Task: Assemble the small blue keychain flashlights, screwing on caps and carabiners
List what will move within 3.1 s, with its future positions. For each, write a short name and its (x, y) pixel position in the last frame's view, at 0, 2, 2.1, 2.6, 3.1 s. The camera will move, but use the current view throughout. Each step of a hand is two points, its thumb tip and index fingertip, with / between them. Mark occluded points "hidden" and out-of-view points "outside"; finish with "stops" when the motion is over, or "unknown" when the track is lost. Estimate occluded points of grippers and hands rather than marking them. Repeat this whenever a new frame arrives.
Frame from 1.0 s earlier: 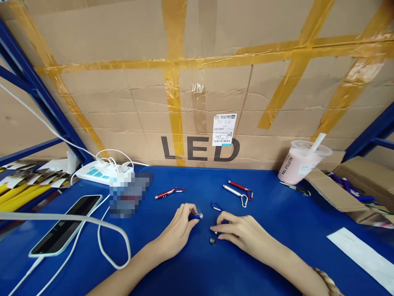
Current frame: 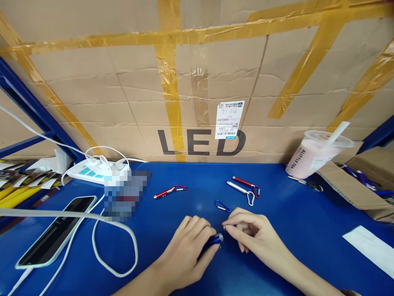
blue flashlight body: (215, 239) (208, 248) (209, 252) (210, 254) (204, 234)
left hand: (214, 242)/(217, 241) (209, 249)/(206, 247) (209, 252)/(205, 250) (213, 252)/(209, 252) (207, 232)/(203, 238)
right hand: (224, 227)/(220, 230) (222, 247)/(216, 250) (221, 247)/(215, 245) (221, 249)/(215, 250) (219, 255)/(216, 252)

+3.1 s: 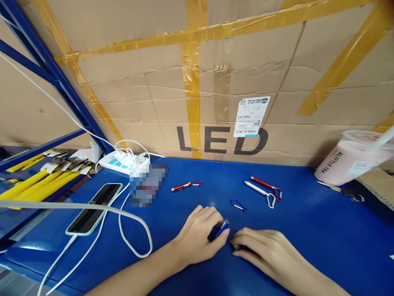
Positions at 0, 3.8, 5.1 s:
blue flashlight body: (221, 228) (238, 240) (240, 245)
small metal flashlight end cap: (236, 246) (249, 242) hidden
left hand: (224, 226)/(220, 232) (236, 241)/(245, 235) (232, 244)/(251, 241)
right hand: (237, 249)/(233, 247) (249, 241)/(239, 227) (244, 245)/(249, 264)

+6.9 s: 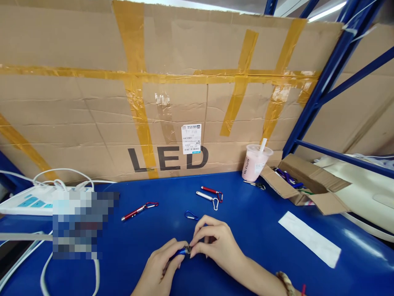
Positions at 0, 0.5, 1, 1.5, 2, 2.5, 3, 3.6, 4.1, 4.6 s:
blue flashlight body: (182, 252) (182, 254) (180, 256) (181, 254) (182, 259) (184, 257) (182, 262) (184, 268) (183, 261) (182, 256)
small metal flashlight end cap: (188, 249) (187, 252) (186, 254) (188, 253) (188, 255) (188, 255) (191, 259) (193, 264) (194, 260) (192, 254)
left hand: (182, 253)/(191, 246) (178, 253)/(189, 254) (176, 254)/(187, 251) (178, 254)/(188, 249) (178, 257)/(178, 270) (182, 256)/(183, 265) (185, 260)/(191, 254) (186, 268)/(187, 272) (185, 262)/(192, 257) (184, 258)/(191, 251)
right hand: (185, 251)/(188, 246) (184, 252)/(189, 252) (185, 254)/(187, 254) (188, 252)/(187, 252) (185, 257)/(189, 256) (182, 261)/(190, 259) (183, 265)/(193, 262) (188, 269)/(194, 266) (188, 268)/(195, 263) (186, 256)/(196, 257)

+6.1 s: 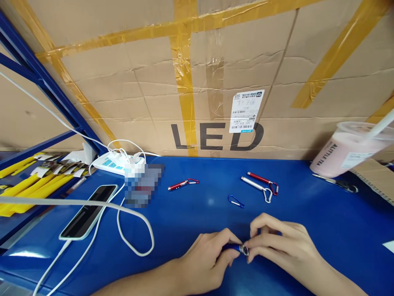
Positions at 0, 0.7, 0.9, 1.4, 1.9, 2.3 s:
blue flashlight body: (235, 247) (230, 245) (230, 245) (228, 238) stops
small metal flashlight end cap: (245, 250) (239, 246) (238, 244) (235, 237) (236, 240) (236, 242)
left hand: (234, 250)/(241, 256) (232, 247)/(236, 251) (231, 246)/(246, 245) (230, 239)/(236, 241) (231, 239)/(239, 243) (230, 243)/(237, 247)
right hand: (249, 243)/(246, 251) (233, 246)/(241, 253) (231, 245)/(245, 255) (240, 234)/(242, 234) (244, 241)/(235, 240) (248, 240)/(235, 240)

